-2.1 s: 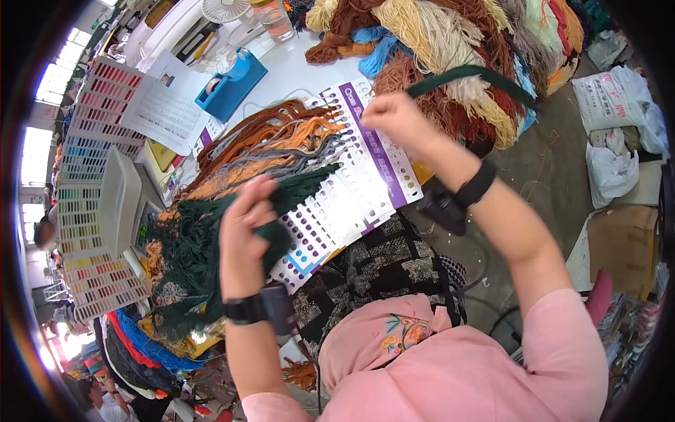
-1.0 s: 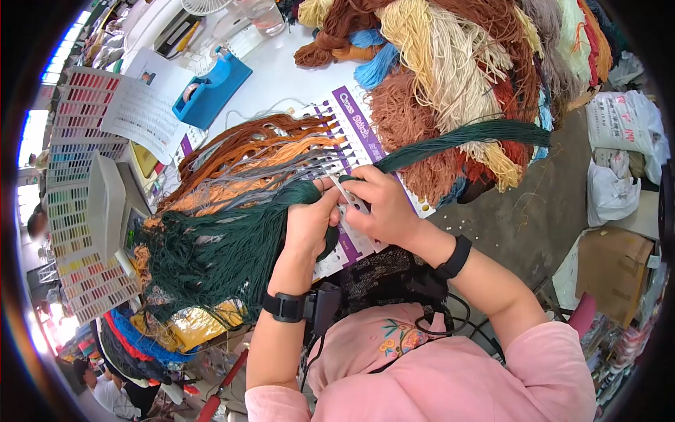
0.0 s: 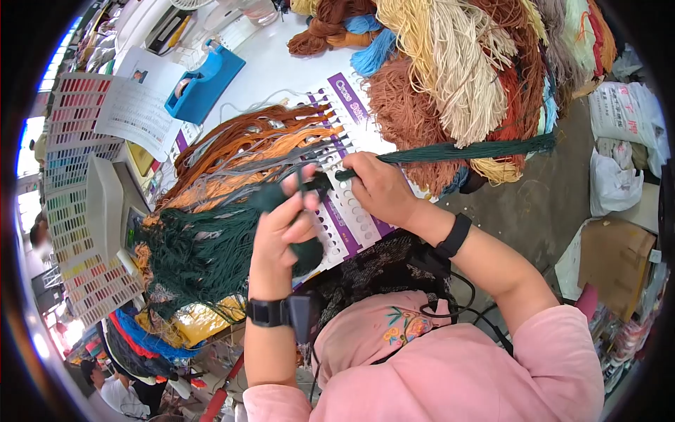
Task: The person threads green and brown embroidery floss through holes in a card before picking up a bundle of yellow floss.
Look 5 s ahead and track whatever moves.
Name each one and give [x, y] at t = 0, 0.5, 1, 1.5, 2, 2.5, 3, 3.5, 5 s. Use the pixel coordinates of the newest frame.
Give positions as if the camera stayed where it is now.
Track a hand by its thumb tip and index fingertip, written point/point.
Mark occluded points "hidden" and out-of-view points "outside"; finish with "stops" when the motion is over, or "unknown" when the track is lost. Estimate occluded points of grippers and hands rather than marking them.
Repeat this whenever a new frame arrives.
dark green floss skein: [267, 200] [291, 193] [195, 261] [279, 191] [148, 308] [196, 385] [245, 374] [249, 380] [250, 380]
length of dark green floss: [448, 152] [436, 154] [256, 205] [325, 183] [259, 215] [247, 244] hidden hidden hidden
white and purple floss cards: [348, 206] [360, 215] [348, 219] [351, 218] [335, 226] [309, 255] stops
left hand: [296, 196]/[310, 171] [331, 193]/[337, 190] [145, 243]/[150, 238] [305, 191]/[305, 195] [104, 315]/[104, 309] [209, 379]/[215, 373] [246, 376]/[260, 354] [255, 379]/[263, 365] [247, 377]/[261, 358]
right hand: [356, 180]/[349, 164] [341, 190]/[337, 189] [347, 188]/[335, 181] [342, 186]/[337, 173] [338, 192]/[333, 174] [315, 246]/[314, 240] [276, 373]/[274, 374] [277, 380]/[271, 378] [267, 380]/[272, 384]

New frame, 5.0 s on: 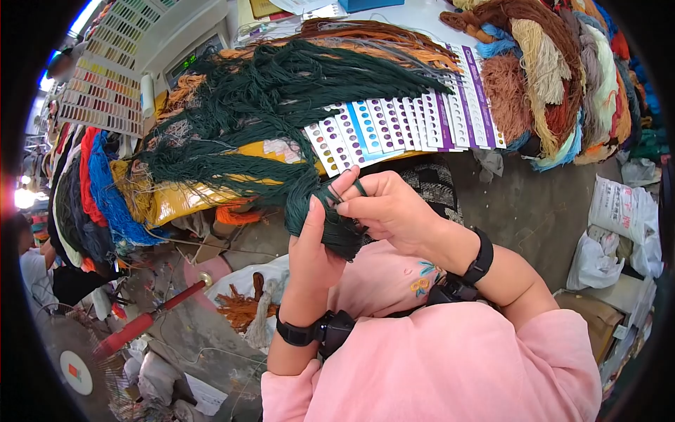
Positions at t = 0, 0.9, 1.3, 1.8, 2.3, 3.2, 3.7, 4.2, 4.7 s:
left hand: [311, 194]/[350, 175] [324, 195]/[335, 183] [303, 197]/[331, 184] [295, 200]/[340, 180] [308, 201]/[351, 183] [322, 198]/[338, 187] [326, 195]/[335, 185] [305, 192]/[350, 177] [334, 193]/[347, 179]
right hand: [343, 208]/[351, 212] [351, 203]/[338, 199] [364, 189]/[348, 193] [355, 192]/[341, 192] [348, 225]/[345, 225] [358, 200]/[355, 206] [352, 210]/[341, 206] [369, 186]/[361, 193] [362, 204]/[362, 207]

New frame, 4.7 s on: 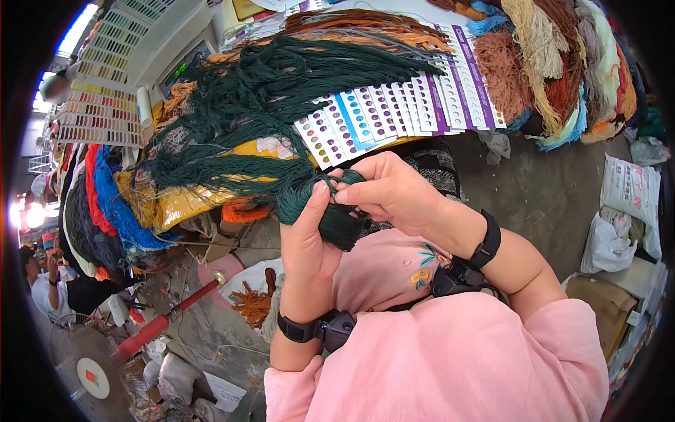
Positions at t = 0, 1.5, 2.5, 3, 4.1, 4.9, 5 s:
dark green floss skein: [298, 198] [307, 191] [226, 170] [222, 132] [436, 53] [424, 44] [433, 39]
length of dark green floss: hidden [364, 177] [528, 63] [576, 88] [551, 71] [557, 78] [560, 77]
white and purple floss cards: [420, 105] [420, 105] [420, 105] [420, 105] [444, 106] [441, 109] [439, 110]
left hand: [315, 187]/[329, 172] [301, 186]/[345, 163] [188, 163]/[194, 167] [187, 71]/[203, 57] [466, 68]/[466, 70] [441, 48]/[444, 53] [445, 45]/[452, 47]
right hand: [341, 196]/[342, 199] [355, 204]/[355, 207] [609, 75]/[609, 74] [621, 50]/[615, 45] [476, 79]/[475, 71] stops

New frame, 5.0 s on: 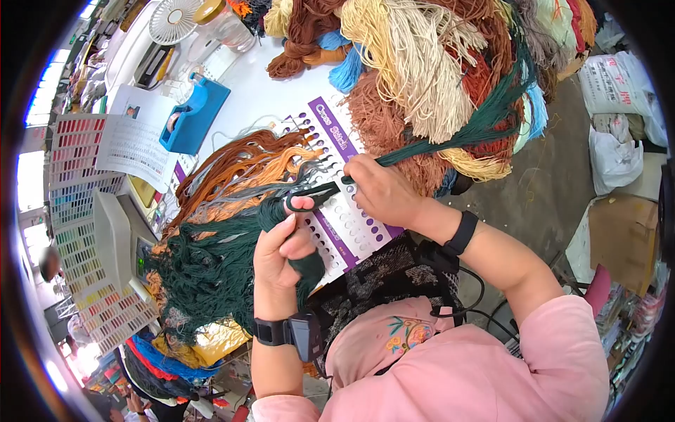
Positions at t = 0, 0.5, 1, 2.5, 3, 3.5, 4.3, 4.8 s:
dark green floss skein: [274, 214] [297, 197] [235, 275] outside outside [275, 397] outside outside
length of dark green floss: [480, 124] [452, 151] [278, 210] [210, 330] hidden hidden hidden hidden
white and purple floss cards: [350, 213] [352, 218] [346, 222] [330, 208] stops
left hand: [291, 210]/[303, 193] [314, 192]/[323, 191] [181, 240]/[191, 243] outside outside [270, 400]/[282, 393] outside outside
right hand: [360, 188]/[354, 173] [348, 187]/[343, 193] [349, 188]/[341, 182] outside outside [304, 409]/[298, 408] [280, 379]/[260, 377] [281, 368]/[270, 366]

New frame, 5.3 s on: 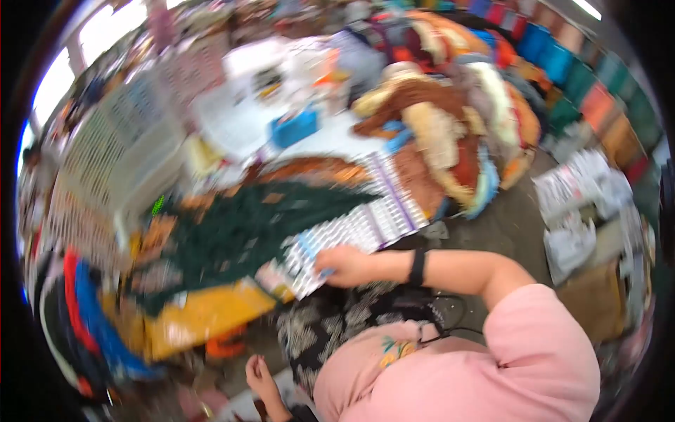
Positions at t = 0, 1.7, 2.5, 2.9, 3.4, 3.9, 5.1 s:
dark taupe floss skein: [461, 83] [461, 83] [461, 83] [465, 83] [470, 29] [444, 23] [394, 41]
light taupe floss skein: [483, 109] [483, 109] [483, 109] [483, 109] [483, 109] [483, 109] [459, 85]
left hand: [260, 361]/[256, 356] [215, 259]/[209, 253] [340, 213]/[336, 195] [342, 214]/[338, 196] [340, 214]/[337, 196] stops
right hand: [330, 278]/[318, 272] [351, 232]/[337, 207] [472, 76]/[473, 72] [459, 90]/[465, 89] [487, 3]/[489, 7] outside [464, 89]/[470, 90]

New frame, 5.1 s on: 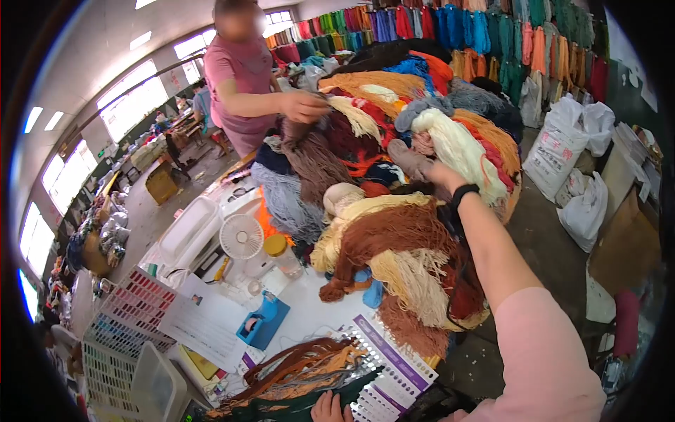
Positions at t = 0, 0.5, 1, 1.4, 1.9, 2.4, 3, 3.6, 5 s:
light taupe floss skein: [413, 164] [382, 121] hidden hidden hidden hidden hidden hidden hidden
reddish brown floss skein: [392, 232] [392, 232] [392, 232] [392, 232] [392, 232] [383, 221] [389, 202] outside outside
left hand: [346, 408]/[336, 396] [347, 407]/[335, 395] [342, 406]/[332, 395] outside/[345, 421] outside outside outside outside unknown
right hand: [422, 171]/[429, 165] [341, 74]/[342, 78] [220, 226]/[207, 209] [401, 411]/[384, 408] [418, 401]/[398, 399] [338, 290]/[333, 287] [375, 312]/[356, 293] outside outside

